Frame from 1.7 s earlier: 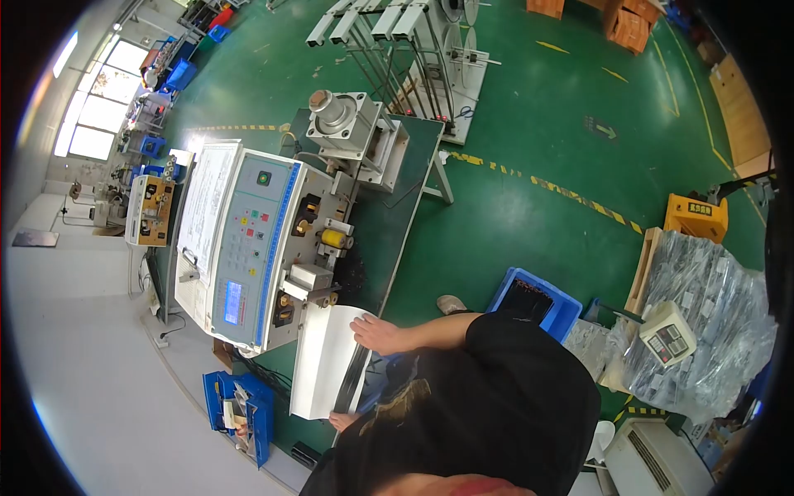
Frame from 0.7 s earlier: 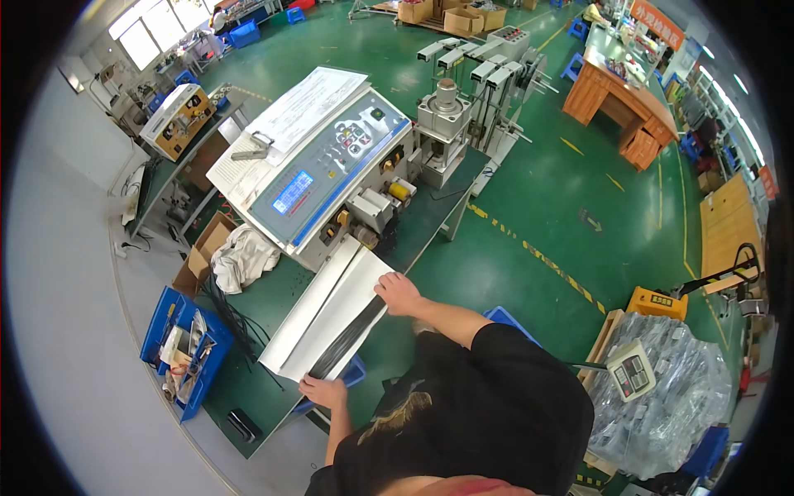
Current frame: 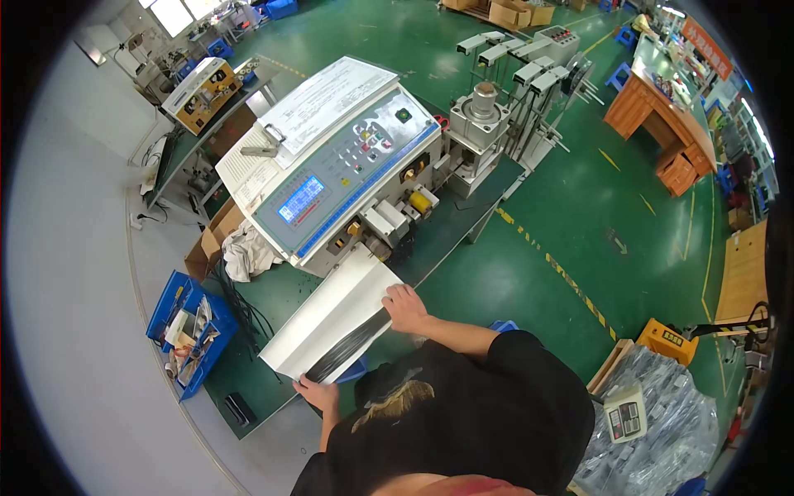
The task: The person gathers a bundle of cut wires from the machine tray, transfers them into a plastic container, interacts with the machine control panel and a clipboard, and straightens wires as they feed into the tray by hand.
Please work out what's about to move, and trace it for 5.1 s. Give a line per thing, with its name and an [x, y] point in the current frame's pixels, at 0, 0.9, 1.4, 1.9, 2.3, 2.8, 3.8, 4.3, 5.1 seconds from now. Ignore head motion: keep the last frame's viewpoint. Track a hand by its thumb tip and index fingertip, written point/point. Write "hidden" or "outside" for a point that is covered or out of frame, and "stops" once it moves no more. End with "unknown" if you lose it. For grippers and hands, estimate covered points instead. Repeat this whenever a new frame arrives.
left hand: [326, 380]/[301, 374] [326, 382]/[296, 374] [325, 378]/[290, 371] [324, 383]/[301, 373] [325, 383]/[303, 373] [332, 385]/[294, 372] [295, 493]/[301, 495] [327, 342]/[312, 331] [178, 457]/[134, 492]
right hand: [393, 313]/[388, 302] [394, 314]/[383, 297] [394, 314]/[377, 286] [394, 317]/[382, 303] [393, 320]/[381, 304] [389, 320]/[374, 297] stops

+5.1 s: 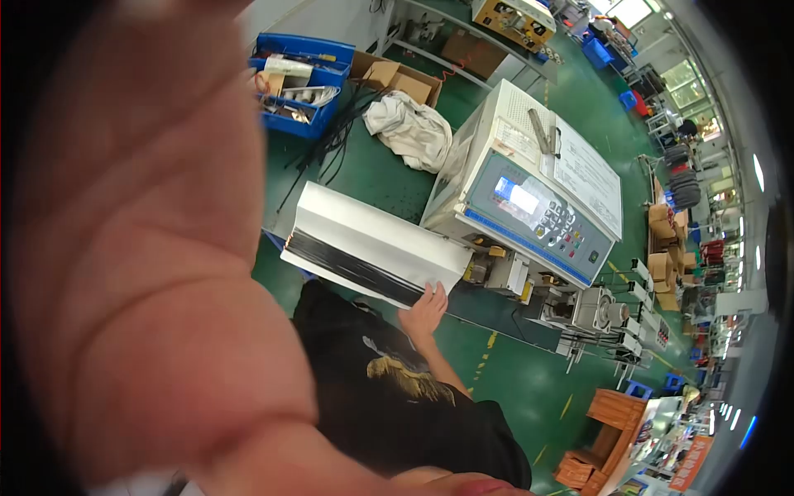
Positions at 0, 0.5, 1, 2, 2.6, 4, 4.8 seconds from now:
right hand: [405, 305]/[429, 282] [407, 300]/[424, 278] [404, 307]/[425, 282] [410, 305]/[429, 285] [407, 306]/[422, 283] [410, 305]/[421, 285] [412, 307]/[415, 300]

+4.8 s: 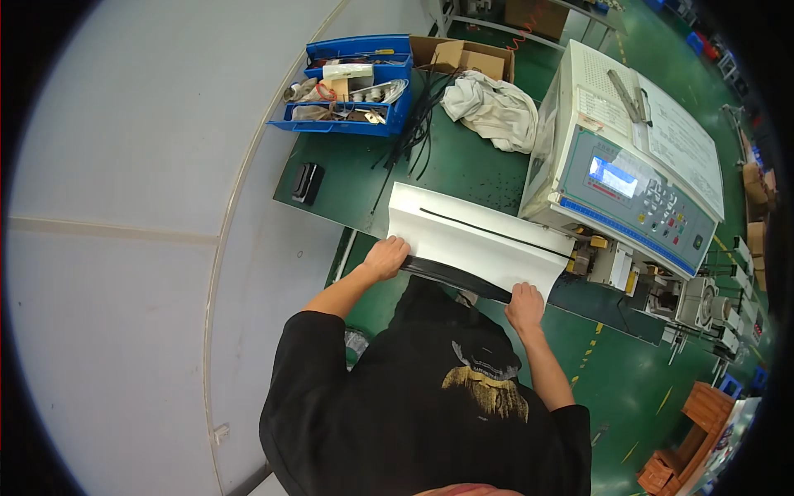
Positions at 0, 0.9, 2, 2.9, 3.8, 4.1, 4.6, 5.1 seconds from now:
bundle of black cut wires: [457, 277] [455, 265] [456, 262] [455, 260] [469, 268] stops
left hand: [395, 260]/[400, 251] [395, 263]/[399, 236] [400, 250]/[398, 240] [396, 247]/[389, 240] [411, 257]/[408, 255] [407, 251]/[408, 247] [442, 237]/[450, 223] [420, 212]/[433, 230]
right hand: [514, 302]/[517, 294] [500, 299]/[514, 282] [498, 300]/[514, 297] [496, 300]/[507, 292] [463, 271]/[464, 254] [457, 276]/[468, 270] [457, 268]/[465, 268] [461, 269]/[468, 266]

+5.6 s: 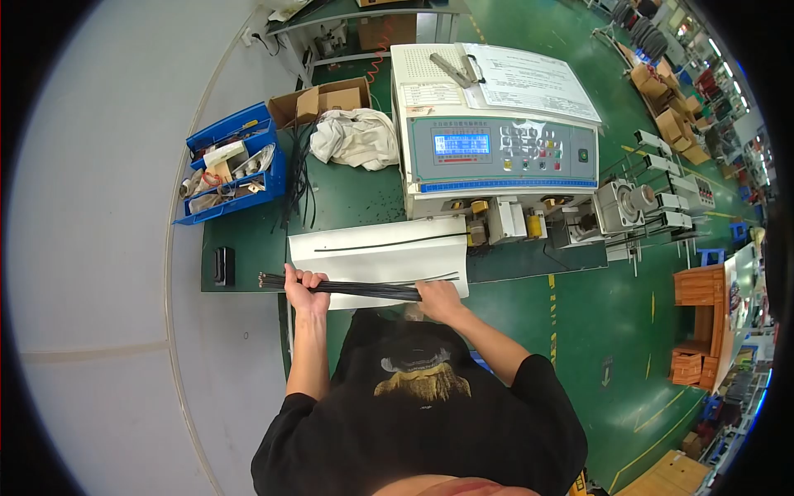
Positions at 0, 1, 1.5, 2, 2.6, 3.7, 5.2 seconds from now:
bundle of black cut wires: [361, 289] [366, 291] [373, 287] [378, 284] stops
left hand: [283, 265]/[296, 277] [285, 272]/[295, 280] [286, 271]/[295, 280] [293, 269]/[304, 277] [277, 291]/[307, 282] [285, 287]/[304, 285] [283, 285]/[304, 286]
right hand: [422, 298]/[422, 290] [438, 300]/[443, 294] [443, 293]/[443, 283] [474, 264]/[455, 274] [476, 275]/[462, 278] [474, 276]/[463, 275] [487, 267]/[465, 274]

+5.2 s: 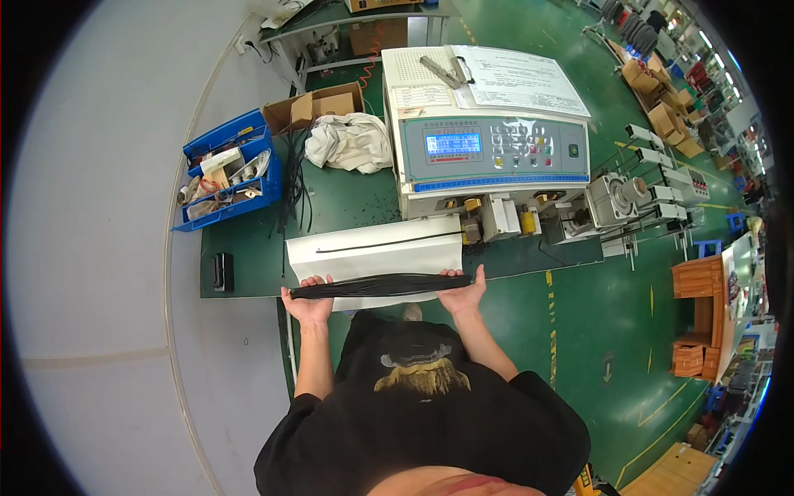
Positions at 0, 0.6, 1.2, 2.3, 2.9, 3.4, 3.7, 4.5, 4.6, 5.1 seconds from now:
left hand: [282, 288]/[302, 288] [284, 287]/[302, 290] [283, 281]/[302, 287] [314, 266]/[330, 265] [332, 269]/[339, 275] [338, 286]/[345, 293] [337, 283]/[343, 288] [339, 286]/[348, 288] [341, 285]/[349, 287] [347, 288]/[355, 295]
right hand: [483, 264]/[461, 272] [480, 263]/[454, 266] [449, 264]/[437, 267] [430, 268]/[427, 273] [435, 273]/[432, 279] [442, 279]/[433, 286] [439, 273]/[430, 281] [425, 289]/[425, 297] [411, 294]/[422, 284] [426, 299]/[422, 280]

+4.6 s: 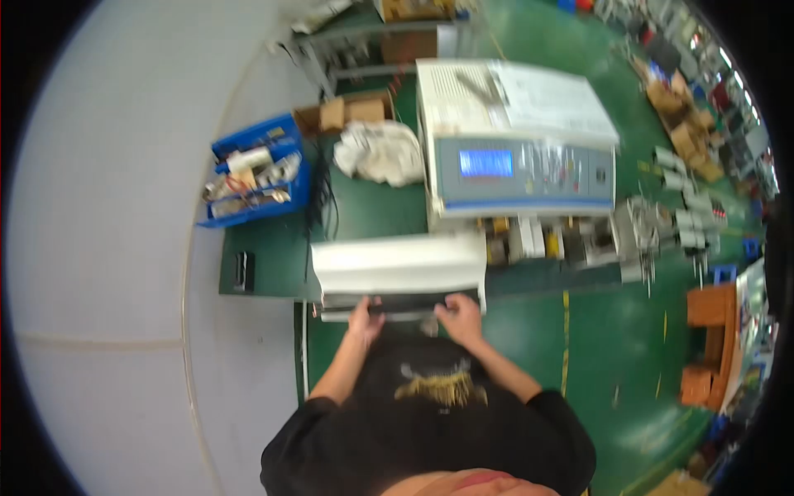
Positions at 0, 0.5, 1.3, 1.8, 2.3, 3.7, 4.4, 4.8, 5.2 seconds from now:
left hand: [363, 294]/[371, 297] [370, 297]/[376, 304] [376, 325]/[354, 285] [362, 318]/[353, 286] [349, 314]/[351, 296] [350, 324]/[336, 286] [353, 309]/[340, 289] stops
right hand: [433, 309]/[445, 299] [447, 314]/[445, 296] [447, 310]/[451, 281] [447, 311]/[449, 286] [449, 314]/[454, 289] [451, 315]/[455, 281] [449, 316]/[455, 284] stops

